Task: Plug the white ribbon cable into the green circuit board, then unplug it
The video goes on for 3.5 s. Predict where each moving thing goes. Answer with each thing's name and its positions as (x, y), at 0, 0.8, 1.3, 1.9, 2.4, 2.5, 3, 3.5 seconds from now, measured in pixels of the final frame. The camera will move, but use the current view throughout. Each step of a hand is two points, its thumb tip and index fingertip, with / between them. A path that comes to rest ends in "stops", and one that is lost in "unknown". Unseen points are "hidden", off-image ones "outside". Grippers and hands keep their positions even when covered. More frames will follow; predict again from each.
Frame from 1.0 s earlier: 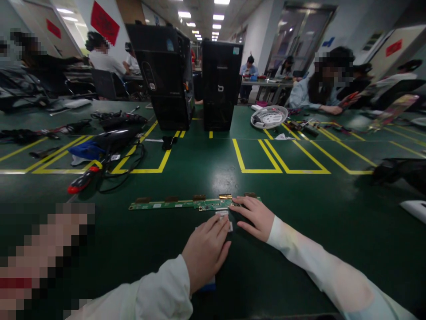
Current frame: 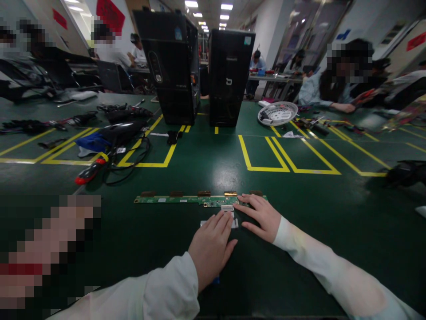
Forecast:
white ribbon cable: (226, 212) (205, 224) (204, 224) (204, 223) (203, 223) (203, 222) (211, 239) (211, 239)
left hand: (235, 239)/(234, 219) (237, 240)/(233, 218) (236, 240)/(233, 217) (238, 240)/(234, 216) (241, 240)/(235, 216) (241, 240)/(235, 215) (194, 237)/(197, 216) (164, 248)/(166, 231)

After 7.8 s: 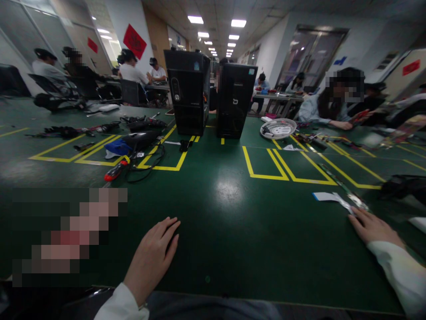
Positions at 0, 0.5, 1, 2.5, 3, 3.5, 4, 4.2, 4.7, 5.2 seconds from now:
white ribbon cable: hidden (336, 204) hidden (193, 241) stops
long green circuit board: (353, 196) (353, 196) (353, 196) (353, 196) (353, 196) (354, 198) (342, 198) (339, 197) (331, 195) (321, 203)

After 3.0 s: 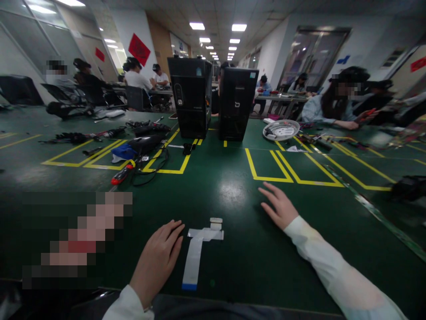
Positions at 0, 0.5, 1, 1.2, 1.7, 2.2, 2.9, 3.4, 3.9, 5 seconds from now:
white ribbon cable: (197, 244) (197, 244) (197, 244) (197, 244) (197, 244) (197, 244) (197, 244) (197, 244) (197, 244) (232, 205)
long green circuit board: (365, 203) (361, 200) (348, 200) (345, 199) (337, 197) (327, 206) (296, 198) (230, 193) (215, 195) (216, 192)
left hand: (181, 240)/(183, 226) (182, 239)/(184, 225) (182, 239)/(184, 225) (182, 240)/(184, 226) (182, 240)/(184, 226) (182, 240)/(184, 226) (182, 240)/(184, 226) (183, 239)/(185, 225) (201, 248)/(210, 232) (238, 228)/(239, 213)
right hand: (264, 204)/(260, 190) (358, 204)/(371, 207) (344, 206)/(350, 208) (346, 204)/(352, 206) (337, 200)/(342, 198) (333, 207)/(339, 200) (336, 211)/(344, 205) (277, 214)/(270, 200) (258, 210)/(252, 200) (244, 212)/(237, 199)

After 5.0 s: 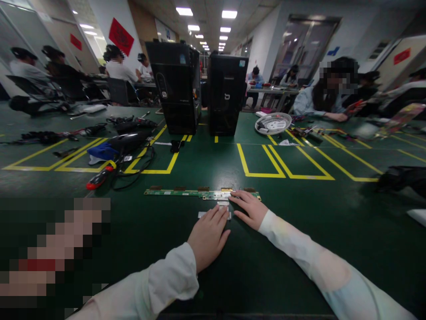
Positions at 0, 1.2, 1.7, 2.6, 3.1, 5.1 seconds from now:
white ribbon cable: (222, 205) (222, 205) (223, 206) (207, 233) (208, 232) (342, 205)
long green circuit board: (203, 194) (204, 195) (204, 195) (202, 200) (203, 200) (357, 198)
left hand: (229, 230)/(230, 213) (224, 225)/(231, 211) (223, 222)/(231, 211) (183, 252)/(189, 232) (162, 258)/(165, 237) (160, 259)/(164, 239)
right hand: (235, 212)/(228, 199) (237, 218)/(229, 201) (237, 219)/(229, 201) (239, 221)/(230, 205) (231, 228)/(222, 211) (354, 218)/(368, 212)

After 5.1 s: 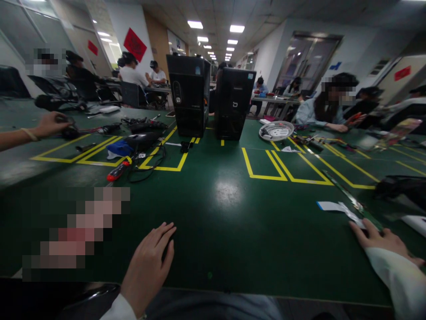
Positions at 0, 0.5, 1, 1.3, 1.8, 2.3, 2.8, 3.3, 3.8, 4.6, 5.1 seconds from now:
white ribbon cable: (340, 208) (341, 208) (341, 216) (339, 218) (247, 226) (192, 238) stops
long green circuit board: (353, 200) (353, 200) (353, 200) (353, 200) (353, 200) (353, 200) (353, 200) (352, 200) (334, 206) (273, 205) (242, 204)
right hand: (352, 220)/(365, 216) (356, 221)/(367, 218) (356, 221)/(360, 219) (349, 227)/(351, 225) (267, 231)/(257, 218) (212, 247)/(204, 228) (293, 190)/(299, 181) (343, 202)/(352, 208) (323, 210)/(327, 205) unknown

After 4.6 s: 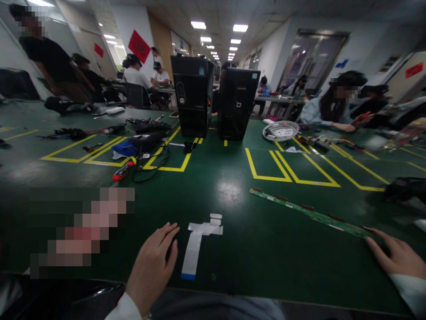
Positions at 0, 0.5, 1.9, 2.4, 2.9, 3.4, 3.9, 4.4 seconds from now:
white ribbon cable: (196, 238) (196, 238) (196, 238) (217, 223) (230, 218) (231, 216) (231, 215) (217, 259)
long green circuit board: (278, 206) (246, 205) (215, 202) stops
left hand: (177, 243)/(179, 228) (177, 243)/(180, 228) (179, 240)/(182, 227) (220, 247)/(223, 227) (242, 246)/(238, 225) (241, 241)/(239, 224) (238, 240)/(240, 224) (231, 235)/(239, 224)

